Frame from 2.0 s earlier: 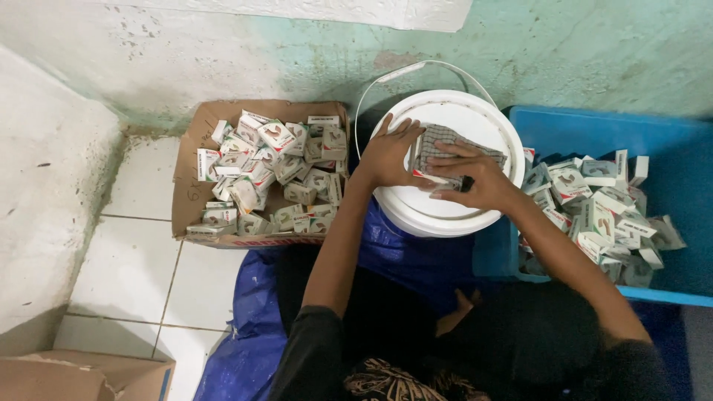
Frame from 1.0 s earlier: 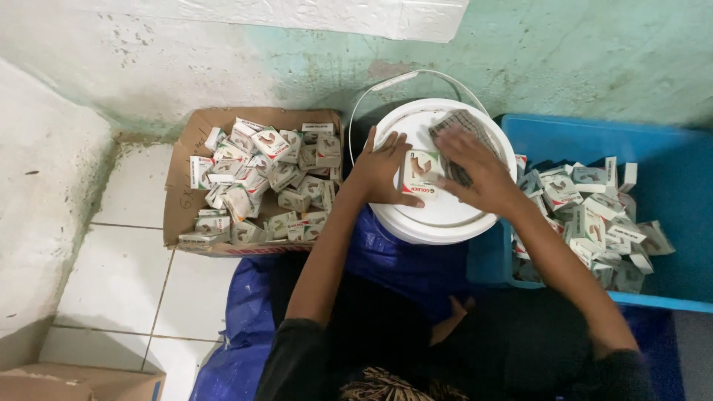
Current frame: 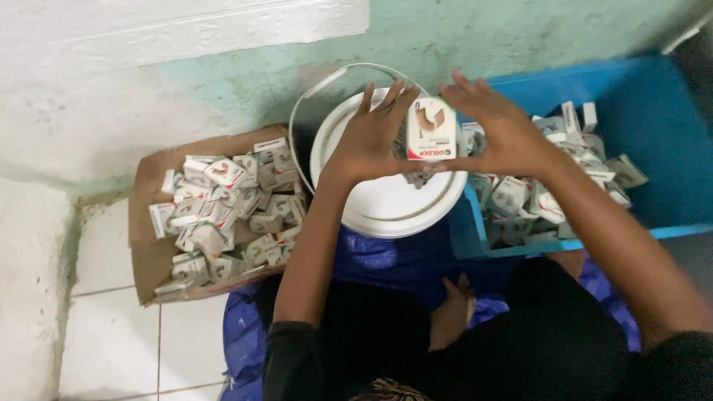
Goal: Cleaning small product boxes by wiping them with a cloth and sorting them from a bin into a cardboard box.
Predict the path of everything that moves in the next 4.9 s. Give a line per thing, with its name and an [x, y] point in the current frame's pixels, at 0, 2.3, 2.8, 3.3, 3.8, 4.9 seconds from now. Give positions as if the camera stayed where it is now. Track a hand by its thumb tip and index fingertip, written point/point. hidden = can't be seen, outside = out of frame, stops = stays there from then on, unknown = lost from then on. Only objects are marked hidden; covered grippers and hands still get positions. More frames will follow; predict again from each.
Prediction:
gray checked cloth: [414, 173] [414, 173] [414, 173] [414, 173] [414, 173] [420, 149]
small white product box: [225, 173] [225, 173] [225, 173] [227, 182] [213, 179] [370, 165]
right hand: [442, 173]/[438, 87] [237, 185]/[188, 142] [246, 186]/[202, 158] [243, 196]/[220, 168] [235, 190]/[216, 162] [394, 142]/[393, 124]

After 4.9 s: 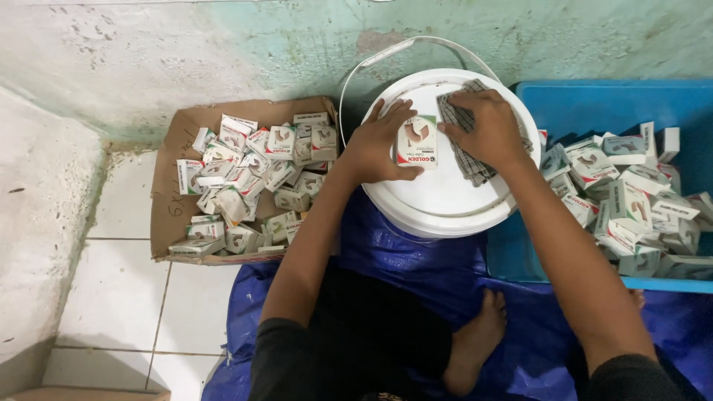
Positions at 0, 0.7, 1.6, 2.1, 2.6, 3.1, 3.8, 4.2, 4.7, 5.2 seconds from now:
gray checked cloth: [477, 134] [462, 136] [445, 135] [442, 135] [445, 131] [451, 132] [454, 127] [456, 133] [460, 130] [459, 128]
left hand: [420, 175]/[415, 114] [427, 177]/[417, 110] [427, 167]/[415, 105] [426, 172]/[414, 104] [436, 171]/[416, 96] [430, 171]/[415, 105] stops
right hand: [447, 122]/[450, 101] [418, 183]/[414, 136] [409, 190]/[402, 143] [413, 177]/[412, 150] [417, 172]/[413, 148] [416, 172]/[416, 147] [416, 176]/[412, 139] [419, 171]/[416, 144] stops

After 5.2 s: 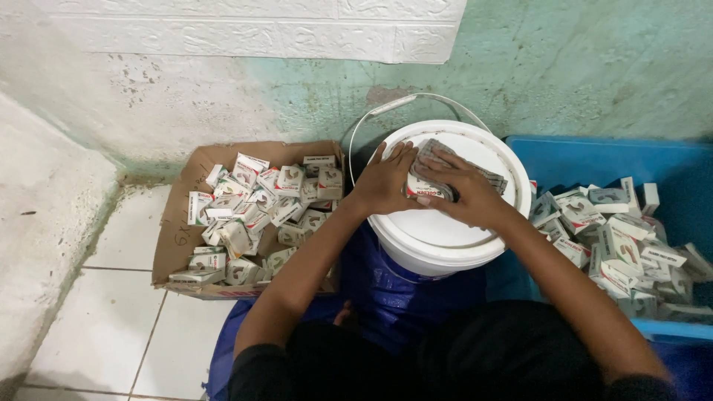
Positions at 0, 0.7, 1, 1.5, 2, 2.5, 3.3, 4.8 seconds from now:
left hand: [427, 207]/[417, 150] [423, 207]/[417, 151] [424, 208]/[417, 151] [427, 207]/[416, 150] [428, 208]/[417, 151] [436, 214]/[424, 156] stops
right hand: [421, 203]/[416, 177] [416, 207]/[412, 174] [419, 205]/[417, 179] [421, 211]/[418, 181] [423, 215]/[418, 179] [432, 222]/[425, 190] [434, 213]/[427, 179] [438, 211]/[431, 197]

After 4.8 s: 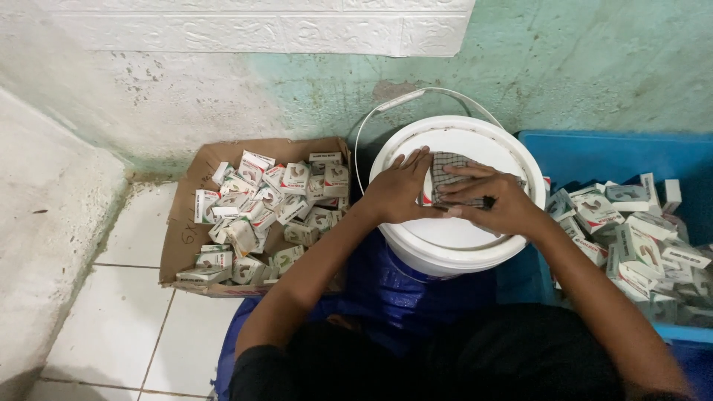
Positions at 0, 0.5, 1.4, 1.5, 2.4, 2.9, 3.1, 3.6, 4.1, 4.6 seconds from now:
gray checked cloth: [468, 178] [477, 169] [475, 170] [473, 174] [478, 168] [472, 174] [470, 177] [489, 170] [500, 160] [500, 160]
small white product box: [437, 189] [443, 186] [443, 188] [444, 189] [443, 186] [442, 188] [441, 190] [443, 183] [442, 179] [448, 180]
right hand: [449, 211]/[441, 197] [442, 207]/[437, 181] [440, 214]/[434, 181] [442, 214]/[435, 183] [440, 210]/[434, 177] [443, 214]/[436, 186] [442, 218]/[434, 191] [462, 187]/[463, 162] [446, 199]/[452, 151] [451, 200]/[457, 154]

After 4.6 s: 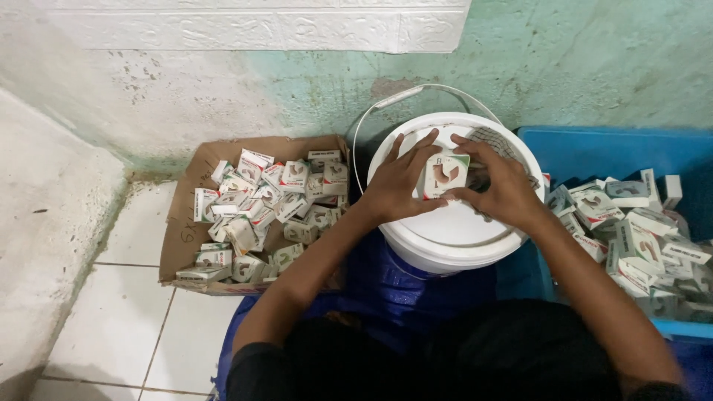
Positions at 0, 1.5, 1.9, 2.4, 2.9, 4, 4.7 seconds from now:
gray checked cloth: [497, 154] [497, 154] [487, 171] [479, 174] [465, 179] stops
small white product box: [446, 176] [446, 185] [446, 182] [441, 182] [438, 191] stops
right hand: [449, 196]/[455, 150] [448, 205]/[433, 172] [475, 174]/[469, 142] [465, 158]/[456, 141] [432, 217]/[424, 184] [432, 213]/[428, 172] [434, 214]/[428, 178]

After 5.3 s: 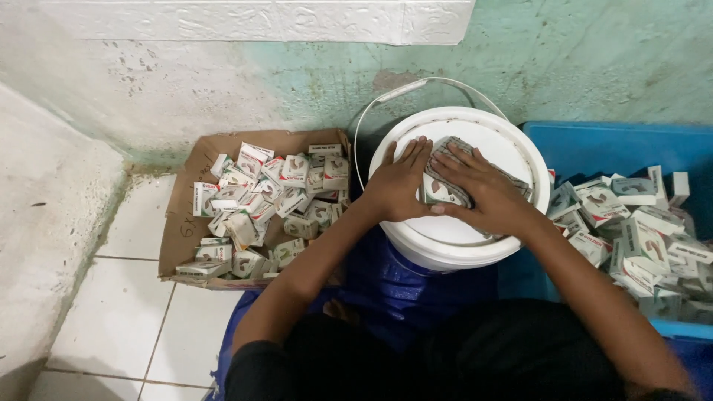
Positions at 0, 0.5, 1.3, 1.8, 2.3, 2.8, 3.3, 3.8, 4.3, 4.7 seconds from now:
right hand: [435, 213]/[429, 170] [441, 211]/[433, 190] [437, 208]/[432, 181] [434, 209]/[430, 180] [439, 204]/[433, 183] [435, 207]/[427, 177] [437, 204]/[432, 184] [434, 203]/[431, 180] [438, 201]/[432, 185] [433, 200]/[429, 173]

